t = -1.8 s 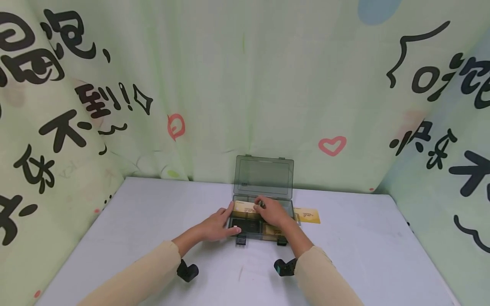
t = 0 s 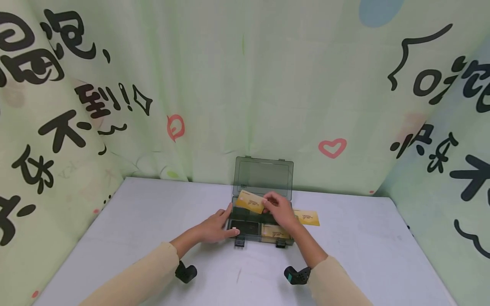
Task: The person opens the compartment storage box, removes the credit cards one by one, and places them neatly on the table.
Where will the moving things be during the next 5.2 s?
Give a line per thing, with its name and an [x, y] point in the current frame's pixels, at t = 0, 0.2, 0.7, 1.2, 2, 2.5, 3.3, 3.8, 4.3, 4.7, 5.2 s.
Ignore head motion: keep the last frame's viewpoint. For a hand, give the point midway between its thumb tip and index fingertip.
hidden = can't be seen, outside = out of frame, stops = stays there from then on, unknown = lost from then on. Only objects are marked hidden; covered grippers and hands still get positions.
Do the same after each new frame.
yellow credit card: [250, 202] [253, 201] [259, 202] [264, 203] [275, 207] [286, 210] [299, 213] [304, 216] [310, 217] [315, 221] [317, 229]
right hand: [268, 200] [270, 199] [276, 200] [282, 201] [293, 202] [302, 204] [315, 208] [320, 210] [325, 211] [331, 215] [333, 222]

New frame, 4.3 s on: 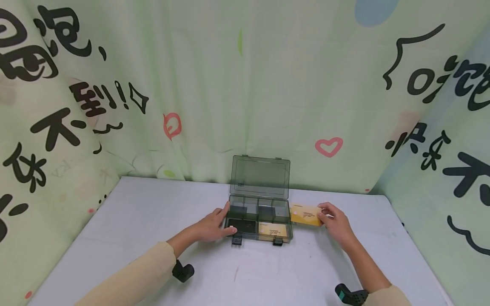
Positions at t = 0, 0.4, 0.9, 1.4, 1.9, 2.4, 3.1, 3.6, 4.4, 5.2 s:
yellow credit card: [306, 215] [311, 220] [313, 227] [311, 231] [309, 234] stops
right hand: [322, 209] [327, 214] [330, 220] [327, 224] [323, 226] [321, 226] [319, 228] [320, 228] [305, 219] [295, 222]

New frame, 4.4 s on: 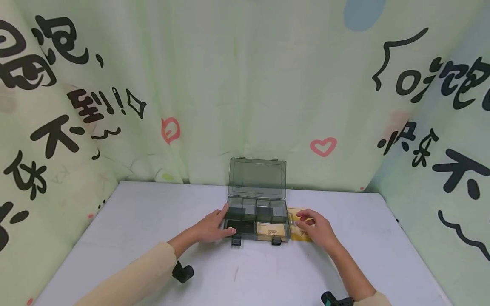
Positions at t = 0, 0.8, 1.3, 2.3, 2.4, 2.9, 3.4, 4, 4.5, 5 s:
yellow credit card: [271, 229] [271, 229] [271, 229] [270, 229] [270, 229] [270, 229] [271, 228] [273, 228] [276, 221] [284, 212]
right hand: [302, 218] [292, 222] [287, 222] [283, 226] [283, 226] [284, 225] [288, 224] [289, 225] [293, 218] [301, 210]

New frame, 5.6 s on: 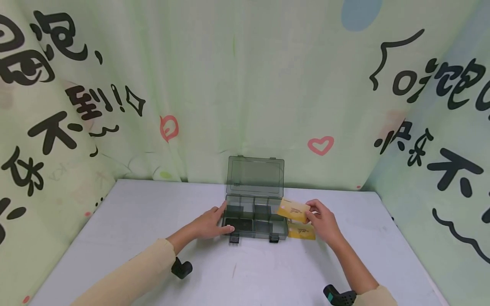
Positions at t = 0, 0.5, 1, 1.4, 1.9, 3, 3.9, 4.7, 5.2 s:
yellow credit card: [293, 211] [307, 213] [316, 213] [320, 213] [323, 214] stops
right hand: [310, 207] [321, 208] [330, 208] [335, 207] [340, 209] [339, 211] [337, 213] [328, 207] [319, 207]

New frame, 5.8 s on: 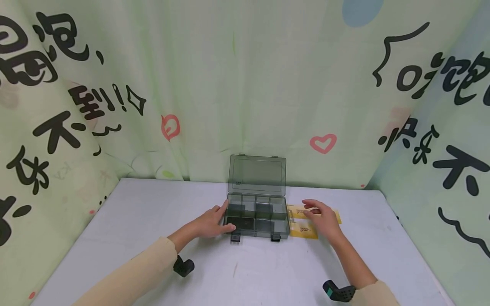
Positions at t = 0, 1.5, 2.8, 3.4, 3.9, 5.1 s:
right hand: [309, 204] [284, 206] [263, 215] [258, 218] [256, 218] [253, 220]

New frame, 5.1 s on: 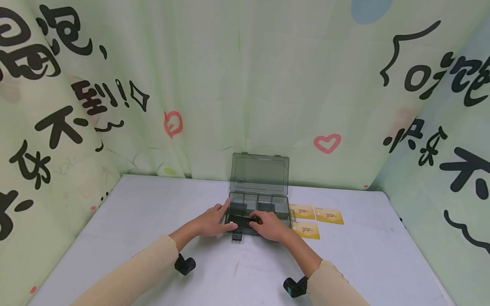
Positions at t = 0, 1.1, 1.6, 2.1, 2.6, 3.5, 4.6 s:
black credit card: [243, 221] [244, 219] [245, 217] [249, 210] [256, 209] [268, 212] [283, 215]
right hand: [255, 219] [258, 219] [261, 214] [265, 207] [272, 206] [283, 206] [298, 208]

